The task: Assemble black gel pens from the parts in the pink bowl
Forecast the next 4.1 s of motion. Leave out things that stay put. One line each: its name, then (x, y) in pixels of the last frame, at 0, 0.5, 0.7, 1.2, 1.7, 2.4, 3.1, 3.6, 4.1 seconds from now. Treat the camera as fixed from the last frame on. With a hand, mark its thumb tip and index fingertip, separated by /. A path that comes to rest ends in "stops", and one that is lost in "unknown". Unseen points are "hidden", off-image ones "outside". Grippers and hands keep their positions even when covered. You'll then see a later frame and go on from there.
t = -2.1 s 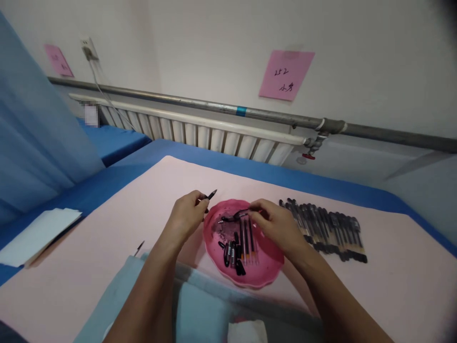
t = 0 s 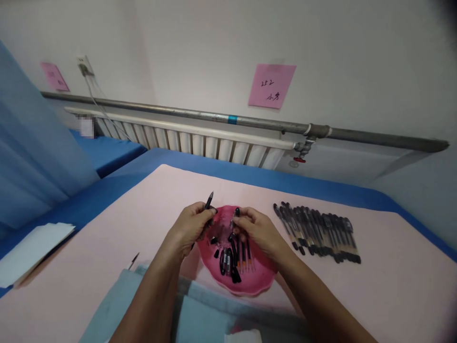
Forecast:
black gel pen: (207, 206) (204, 220) (204, 220) (204, 219) (208, 219) (244, 231) (243, 232) (259, 229) (299, 223)
clear pen cap with black clip: (236, 216) (235, 234) (235, 234) (235, 234) (247, 222) (263, 206) (254, 215) (271, 205) (296, 208)
left hand: (215, 209)/(211, 216) (209, 202)/(219, 206) (207, 202)/(215, 204) (210, 203)/(210, 203) (220, 203)/(215, 208) (250, 227)/(250, 234) (250, 217)/(247, 225) (254, 216)/(255, 233) (248, 216)/(244, 229)
right hand: (234, 217)/(235, 214) (240, 215)/(237, 208) (241, 213)/(238, 209) (270, 227)/(264, 226) unknown

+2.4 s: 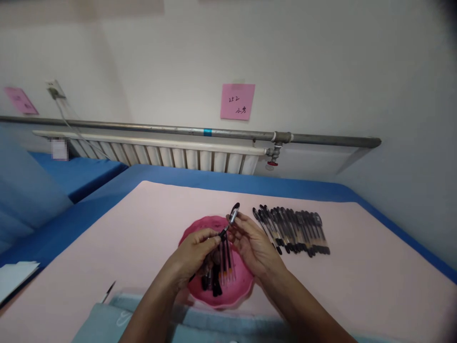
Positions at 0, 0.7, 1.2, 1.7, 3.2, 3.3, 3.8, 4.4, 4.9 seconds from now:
black gel pen: (218, 240) (217, 241) (233, 236) (273, 224) hidden hidden hidden hidden hidden
clear pen cap with black clip: (233, 213) (226, 223) (241, 212) (269, 210) hidden hidden hidden hidden hidden
clear pen barrel: hidden hidden hidden hidden (213, 248) (213, 247) (210, 242) (218, 238) (219, 240)
black ink refill: hidden hidden hidden hidden (217, 238) (217, 238) (238, 217) (249, 213) (248, 216)
left hand: (223, 236)/(224, 242) (222, 226)/(222, 234) (224, 224)/(229, 241) (219, 225)/(219, 238) (213, 232)/(214, 239) (217, 232)/(219, 237) (215, 230)/(214, 230) (222, 238)/(225, 236) (223, 239)/(225, 238)
right hand: (233, 218)/(234, 213) (224, 229)/(223, 222) (243, 215)/(238, 211) (274, 215)/(267, 212) (218, 242)/(217, 235) (216, 242)/(216, 236) (234, 220)/(235, 220) (250, 209)/(253, 211) (247, 212)/(250, 213)

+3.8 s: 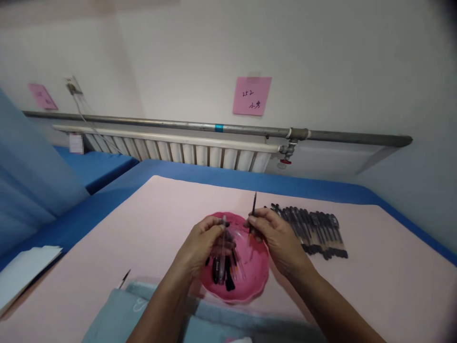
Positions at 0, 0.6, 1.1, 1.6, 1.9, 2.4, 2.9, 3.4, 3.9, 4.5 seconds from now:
clear pen barrel: (224, 238) (232, 234) (232, 236) (215, 240) (196, 223) (193, 222) (196, 223) (208, 217) stops
black ink refill: (253, 214) (265, 211) (264, 213) (220, 221) (196, 216) (193, 215) (195, 216) (204, 212) stops
left hand: (228, 227)/(227, 227) (236, 234)/(238, 232) (237, 236)/(239, 235) (224, 219)/(222, 222) (199, 205)/(199, 205) (194, 206)/(198, 205) (195, 208)/(198, 206) (206, 208)/(203, 207) (211, 209)/(207, 210) (211, 210)/(208, 211)
right hand: (249, 217)/(250, 217) (267, 207)/(269, 209) (263, 210)/(266, 211) (250, 217)/(246, 216) (246, 225)/(242, 226) (236, 274)/(229, 285) (231, 282)/(223, 292) (227, 241)/(228, 240) (232, 235)/(232, 234) (233, 239)/(230, 237)

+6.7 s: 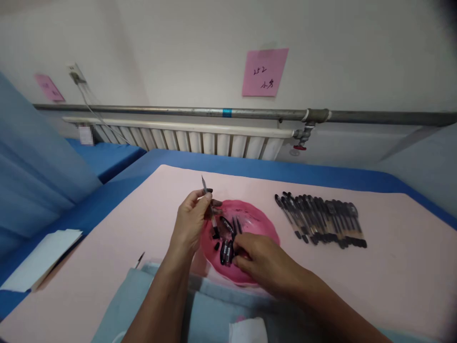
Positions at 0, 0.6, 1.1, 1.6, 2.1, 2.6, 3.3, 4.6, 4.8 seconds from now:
clear pen barrel: (211, 210) (232, 212) (248, 220) (249, 222) (246, 221) (242, 221) (222, 211) (211, 202) (225, 210)
black ink refill: (208, 201) (234, 206) (252, 217) (252, 218) (248, 219) hidden hidden hidden hidden
black rubber pen grip: (235, 257) (266, 206) (267, 204) (267, 203) (262, 211) (256, 215) (231, 203) (213, 196) (228, 204)
left hand: (215, 192)/(212, 193) (236, 206)/(238, 212) (254, 219)/(256, 225) (255, 222)/(258, 226) (248, 222)/(246, 228) (252, 220)/(251, 215) (231, 206)/(230, 206) (217, 201)/(218, 203) (229, 206)/(233, 208)
right hand: (242, 254)/(242, 259) (267, 203)/(266, 199) (270, 201)/(270, 197) (271, 202)/(271, 197) (263, 208)/(263, 204) (256, 215)/(257, 203) (241, 225)/(237, 220) (230, 223)/(220, 221) (248, 195)/(246, 193)

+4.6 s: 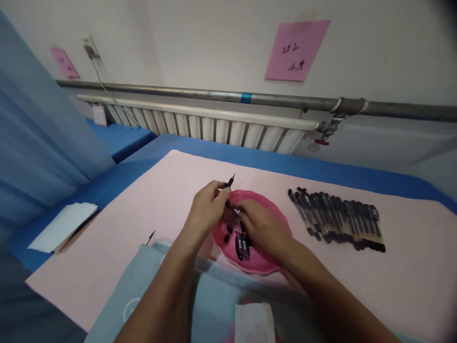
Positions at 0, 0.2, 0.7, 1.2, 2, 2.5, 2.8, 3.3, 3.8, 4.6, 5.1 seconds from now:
clear pen barrel: (225, 190) (239, 198) (249, 204) (248, 204) (249, 206) (250, 206) (250, 205) (251, 205) (227, 192) (248, 207) (241, 207)
black rubber pen grip: (229, 183) (245, 192) (256, 197) (255, 196) (256, 195) (257, 196) (256, 195) (257, 195) (231, 186) (256, 198) hidden
silver pen tip cone: hidden (263, 189) (262, 188) (259, 189) (261, 188) (260, 189) (260, 189) (261, 190) (235, 179) (262, 192) hidden
clear pen cap with black clip: hidden hidden hidden hidden hidden hidden hidden hidden (241, 214) (267, 186) (244, 186)
left hand: (231, 189)/(233, 191) (245, 195)/(248, 198) (255, 201)/(258, 203) (255, 197)/(257, 203) (258, 196)/(255, 204) (257, 197)/(258, 205) (256, 196)/(256, 203) (258, 197)/(256, 204) (234, 189)/(233, 198) (258, 201)/(256, 208) (252, 192)/(252, 204)
right hand: (242, 213)/(231, 210) (265, 186)/(263, 183) (267, 186)/(267, 182) (261, 189)/(262, 182) (260, 190)/(254, 187) (262, 187)/(259, 186) (262, 187)/(258, 186) (261, 189)/(258, 186) (242, 211)/(242, 210) (269, 185)/(271, 179) (245, 210)/(244, 200)

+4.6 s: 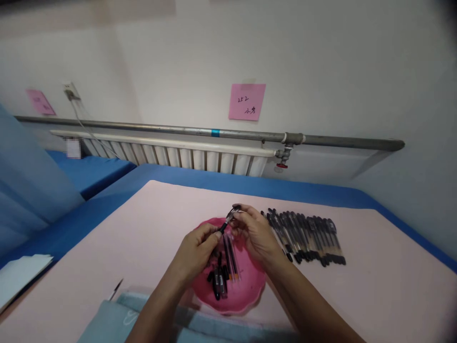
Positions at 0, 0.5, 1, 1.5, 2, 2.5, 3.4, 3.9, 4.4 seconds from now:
clear pen barrel: (216, 237) (209, 238) (308, 241) hidden hidden hidden hidden hidden hidden
clear pen cap with black clip: (232, 213) (211, 217) (306, 217) hidden hidden hidden hidden hidden hidden
left hand: (224, 231)/(224, 237) (218, 223)/(221, 234) (221, 224)/(224, 229) (217, 252)/(217, 251) (202, 240)/(209, 239) (195, 235)/(202, 238) (197, 241)/(204, 247) (194, 235)/(200, 238) (196, 244)/(204, 249)
right hand: (233, 213)/(235, 207) (213, 241)/(212, 230) (306, 234)/(297, 229) (297, 228)/(290, 225) (273, 244)/(265, 243) (265, 249)/(257, 249) (260, 255)/(250, 255) (260, 254)/(251, 257) (260, 255)/(252, 259)

